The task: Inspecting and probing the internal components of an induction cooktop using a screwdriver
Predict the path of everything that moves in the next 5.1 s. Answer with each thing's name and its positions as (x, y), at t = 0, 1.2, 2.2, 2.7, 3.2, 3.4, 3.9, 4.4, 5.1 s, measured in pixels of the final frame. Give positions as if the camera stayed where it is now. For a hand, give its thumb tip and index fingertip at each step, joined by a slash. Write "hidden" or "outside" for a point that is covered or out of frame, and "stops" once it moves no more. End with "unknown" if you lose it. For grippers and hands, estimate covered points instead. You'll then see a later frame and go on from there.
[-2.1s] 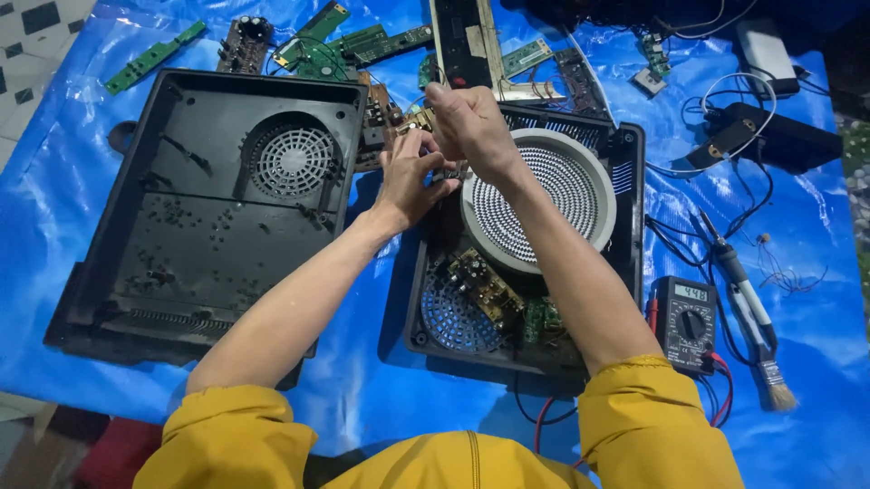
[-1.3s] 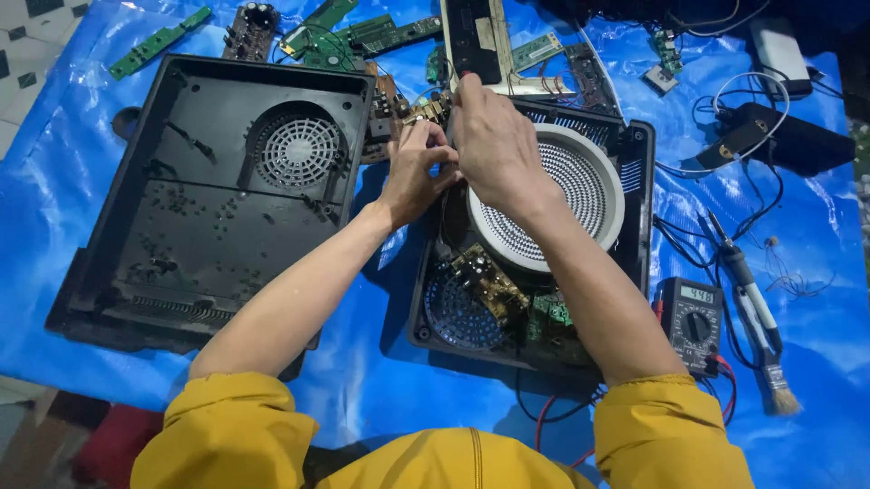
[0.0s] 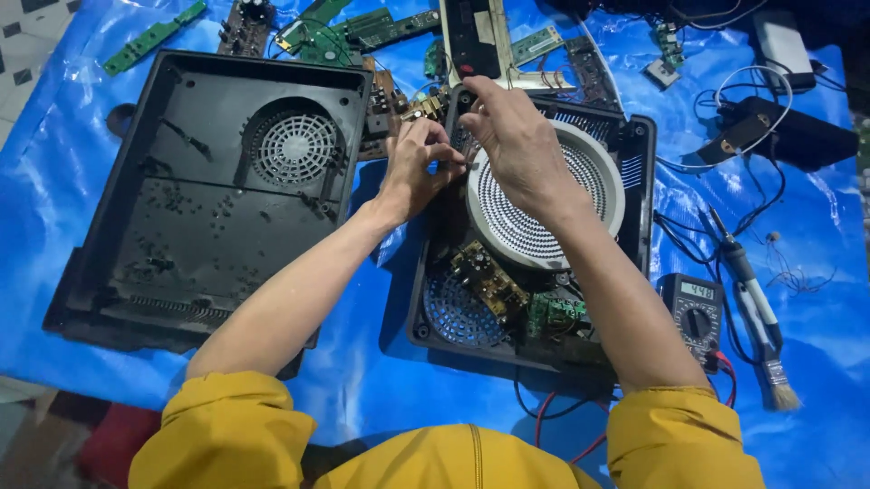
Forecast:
small clear-handled screwdriver: (472, 140) (471, 141) (475, 147) (473, 144) (473, 143) (473, 142) (472, 142) (473, 142) (493, 121)
right hand: (467, 118)/(470, 80) (476, 126)/(455, 112) (469, 133)/(462, 126) (479, 134)/(455, 121) (473, 125)/(463, 112) (465, 124)/(467, 124) (468, 122)/(467, 113) (469, 116)/(469, 116) (506, 89)/(504, 90)

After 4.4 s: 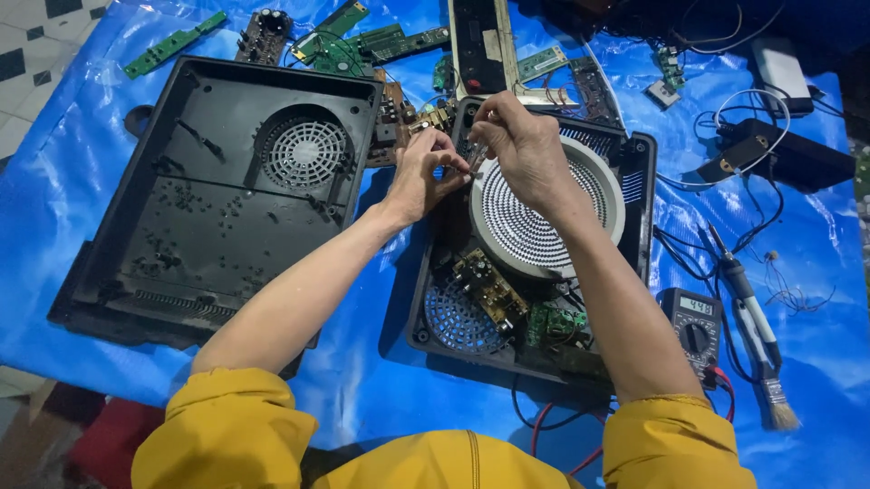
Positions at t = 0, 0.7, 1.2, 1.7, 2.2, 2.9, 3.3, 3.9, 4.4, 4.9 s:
small clear-handled screwdriver: (480, 149) (500, 130) (665, 219) (671, 250) (647, 279) (615, 274) (607, 275) (598, 273) (588, 284) (593, 285)
left hand: (466, 180)/(465, 173) (469, 182)/(467, 173) (466, 183)/(467, 175) (493, 276)/(501, 241) (488, 285)/(497, 261) (488, 290)/(491, 281) (486, 290)/(489, 282) (484, 290)/(488, 283) stops
right hand: (477, 125)/(477, 125) (514, 99)/(511, 100) (715, 186)/(705, 183) (714, 215)/(703, 213) (667, 252)/(666, 241) (613, 260)/(608, 252) (614, 258)/(605, 249) (593, 258)/(594, 259) (585, 258)/(585, 265) (625, 234)/(596, 232)

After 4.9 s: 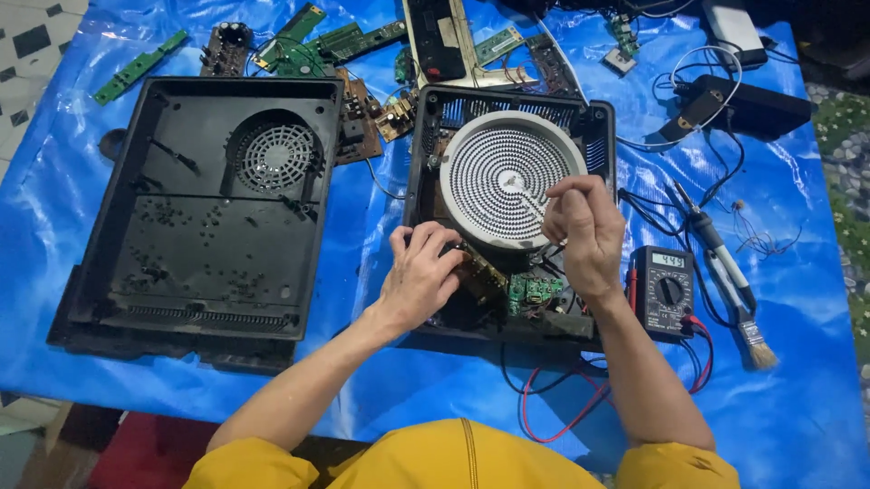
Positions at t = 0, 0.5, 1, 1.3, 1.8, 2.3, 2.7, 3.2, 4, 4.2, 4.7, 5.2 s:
small clear-handled screwdriver: (553, 246) (548, 249) (542, 249) (539, 249) (534, 250) (539, 246) (526, 260) (539, 249) (544, 245) (534, 250) (546, 244) (550, 243)
right hand: (576, 194)/(551, 196) (579, 193)/(548, 242) (538, 213)/(546, 266) (541, 219)/(532, 267) (539, 213)/(517, 238) (559, 203)/(528, 226) (536, 227)/(512, 255) (544, 210)/(531, 232) (577, 193)/(555, 223) (565, 208)/(555, 248) (566, 200)/(549, 220) (570, 193)/(555, 216)

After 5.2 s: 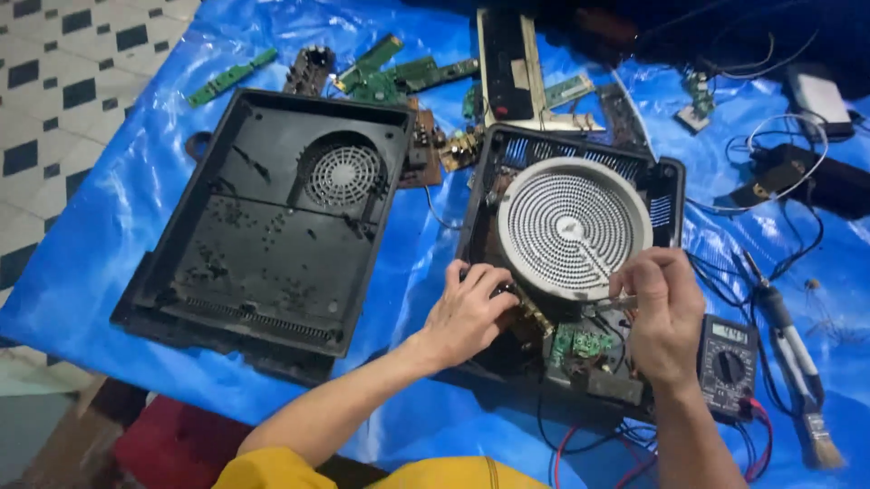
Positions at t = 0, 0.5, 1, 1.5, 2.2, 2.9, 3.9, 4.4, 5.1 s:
small clear-handled screwdriver: (616, 302) (593, 312) (606, 307) (609, 298) (607, 307) (605, 309) (607, 310) (608, 310) (621, 306)
right hand: (645, 254)/(624, 274) (629, 276)/(592, 299) (611, 272)/(624, 277) (598, 277)/(621, 281) (615, 292)/(627, 281) (604, 303)/(622, 304) (607, 303)/(614, 306) (615, 305)/(625, 303) (631, 321)/(641, 303)

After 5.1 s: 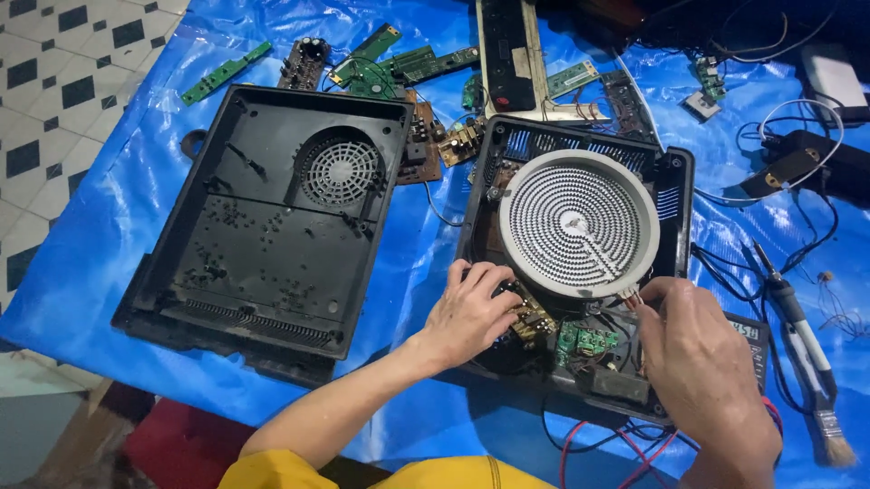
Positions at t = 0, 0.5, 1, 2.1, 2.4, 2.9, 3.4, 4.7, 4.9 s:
small clear-handled screwdriver: (629, 302) (625, 298) (624, 299) (629, 303) (638, 305) (642, 313) (635, 294) (635, 284) (638, 284)
right hand: (640, 317)/(650, 298) (633, 315)/(642, 304) (627, 313)/(640, 295) (644, 293)/(647, 285) (655, 306)/(649, 294) (649, 316)/(632, 286) (632, 280)/(651, 276) (634, 269)/(653, 265) (643, 282)/(630, 255)

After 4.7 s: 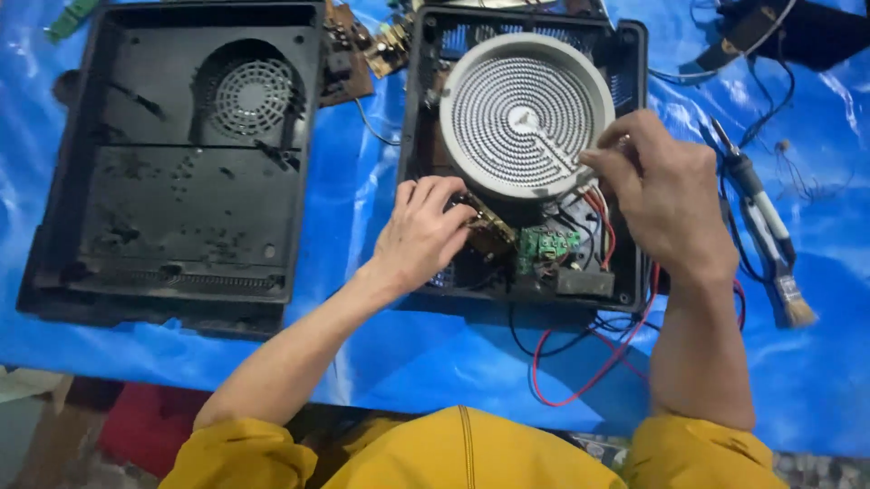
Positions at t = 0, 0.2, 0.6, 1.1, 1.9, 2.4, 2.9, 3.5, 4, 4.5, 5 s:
small clear-handled screwdriver: (586, 171) (588, 168) (584, 177) (582, 189) (573, 183) (579, 177) (581, 180) (576, 183) (608, 179) (724, 126) (540, 65)
left hand: (465, 229)/(468, 213) (456, 227)/(462, 214) (462, 229)/(468, 212) (460, 226)/(467, 212) (455, 227)/(469, 211) (455, 229)/(466, 213) (458, 227)/(468, 211) (458, 228)/(469, 211) (465, 232)/(468, 213) (466, 83)/(466, 59) (436, 112)/(442, 94)
right hand: (584, 154)/(603, 147) (593, 165)/(578, 136) (576, 155)/(597, 151) (595, 184)/(571, 157) (577, 167)/(574, 161) (581, 153)/(582, 151) (581, 172)/(582, 158) (573, 176)/(576, 170) (620, 160)/(625, 156) (754, 103)/(764, 91) (561, 45)/(551, 33)

